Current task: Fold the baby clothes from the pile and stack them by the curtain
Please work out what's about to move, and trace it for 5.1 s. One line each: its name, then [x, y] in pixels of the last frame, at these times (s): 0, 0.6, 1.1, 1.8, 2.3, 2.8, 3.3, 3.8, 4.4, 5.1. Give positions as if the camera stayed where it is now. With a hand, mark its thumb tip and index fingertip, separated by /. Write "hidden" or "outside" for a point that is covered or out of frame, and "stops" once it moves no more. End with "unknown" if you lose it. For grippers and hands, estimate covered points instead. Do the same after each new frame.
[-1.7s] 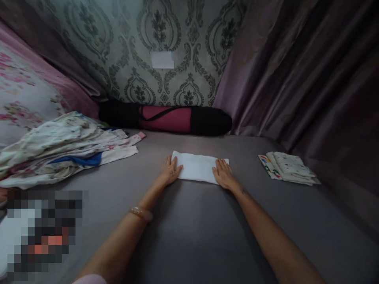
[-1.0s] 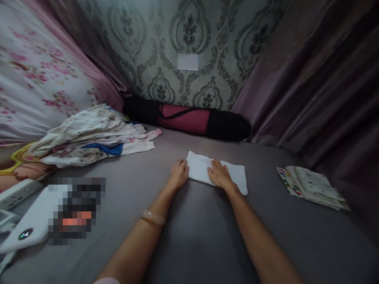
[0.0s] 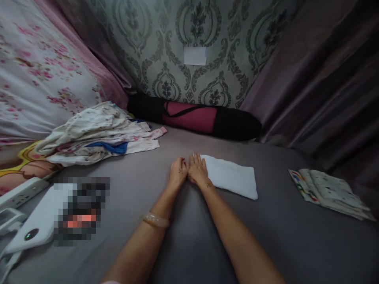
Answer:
plain white baby garment: [224, 175] [221, 174] [222, 174] [224, 191] [223, 190] [227, 186] [207, 184] [201, 182] [196, 184] [201, 181]
left hand: [183, 163]/[185, 159] [194, 167]/[188, 171] [198, 169]/[192, 172] [202, 177]/[202, 173] [221, 184]/[220, 177] [223, 187]/[221, 175] [218, 193]/[221, 183] [189, 164]/[191, 169] [191, 175]/[192, 172] [185, 167]/[185, 167]
right hand: [186, 163]/[191, 156] [253, 174]/[251, 174] [247, 178]/[248, 186] [250, 194]/[252, 198] [250, 196]/[247, 194] [248, 183]/[242, 180] [214, 173]/[216, 175] [192, 175]/[193, 176] [202, 170]/[205, 162] [188, 175]/[194, 164]

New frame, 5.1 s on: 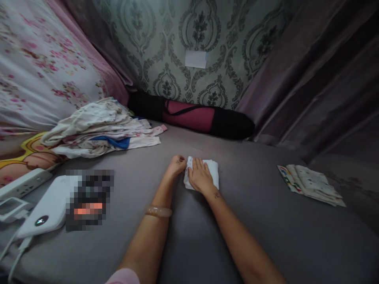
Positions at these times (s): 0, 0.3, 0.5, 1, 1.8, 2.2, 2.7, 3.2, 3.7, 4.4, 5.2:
plain white baby garment: [203, 174] [202, 174] [205, 173] [206, 175] [203, 175] [205, 176] [208, 172] [205, 167] [218, 176] [213, 173] [212, 174]
left hand: [187, 161]/[187, 161] [185, 160]/[185, 161] [183, 160]/[185, 163] [185, 161]/[185, 166] [199, 172]/[190, 175] [197, 173]/[191, 173] [207, 163]/[205, 160] [212, 160]/[208, 158] [225, 161]/[222, 159] [230, 167]/[226, 160] [206, 156]/[203, 150]
right hand: [191, 167]/[195, 158] [189, 168]/[194, 158] [184, 169]/[187, 159] [190, 168]/[189, 159] [207, 171]/[203, 164] [237, 165]/[230, 164] [244, 169]/[239, 168] [242, 169]/[239, 168] [242, 169]/[240, 168] [242, 169]/[239, 168] [236, 164]/[231, 164]

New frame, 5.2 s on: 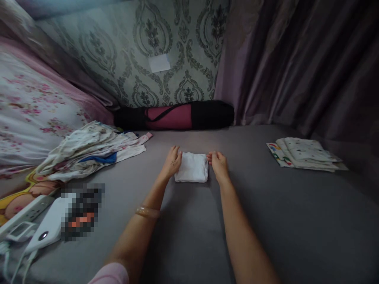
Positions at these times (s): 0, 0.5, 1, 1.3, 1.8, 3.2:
plain white baby garment: [192, 167] [196, 167] [191, 168] [193, 169] [196, 157] [322, 140]
left hand: [181, 152]/[181, 147] [201, 168]/[198, 159] [183, 160]/[177, 160] [192, 162]/[190, 162] [185, 151]/[188, 146] [197, 161]/[200, 161]
right hand: [213, 152]/[209, 154] [213, 153]/[209, 155] [209, 160]/[207, 164] [203, 163]/[206, 163] [220, 149]/[204, 154] [354, 132]/[352, 128]

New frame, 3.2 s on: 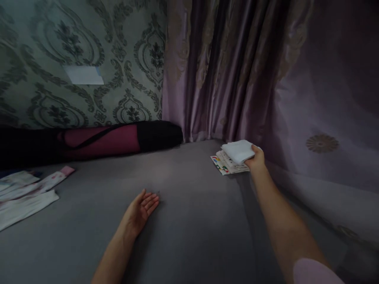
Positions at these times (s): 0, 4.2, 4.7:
left hand: [147, 193]/[151, 192] outside outside
right hand: [250, 144]/[249, 141] [159, 212]/[159, 198] [158, 211]/[160, 198]

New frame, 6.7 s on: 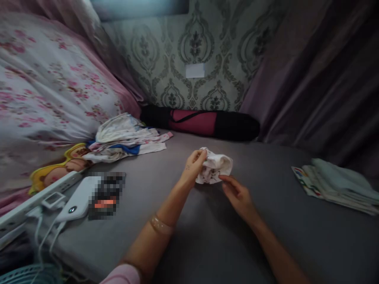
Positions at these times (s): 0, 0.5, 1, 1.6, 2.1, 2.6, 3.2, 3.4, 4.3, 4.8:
patterned white baby shirt: [212, 166] [216, 174] [220, 167] [220, 198] [218, 199] [218, 197] stops
left hand: [207, 149]/[208, 156] [220, 166]/[218, 166] [193, 145]/[191, 146] [195, 170]/[191, 173] [188, 177]/[189, 175] [183, 179]/[185, 179] [197, 177]/[198, 175] [197, 177]/[197, 175] [201, 171]/[201, 173] [200, 170]/[200, 171]
right hand: [223, 184]/[219, 178] [235, 177]/[233, 174] [266, 170]/[265, 163] [257, 211]/[254, 207] [235, 195]/[233, 194] [245, 195]/[244, 197] [235, 194]/[231, 192] [235, 196]/[230, 191] [238, 186]/[233, 186] [241, 185]/[236, 186]

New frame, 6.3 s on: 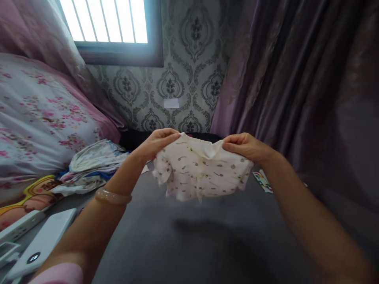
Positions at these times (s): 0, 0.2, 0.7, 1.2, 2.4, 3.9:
patterned white baby shirt: [200, 169] [200, 176] [202, 169] [201, 162] [204, 163] [197, 204]
left hand: [179, 137]/[182, 140] [184, 147]/[185, 150] [187, 142]/[188, 145] [185, 140]/[186, 143] [184, 141]/[185, 138] [182, 174]/[184, 173]
right hand: [219, 144]/[215, 147] [219, 147]/[215, 150] [219, 146]/[216, 150] [218, 145]/[216, 148] [226, 140]/[227, 140] [214, 178]/[212, 178]

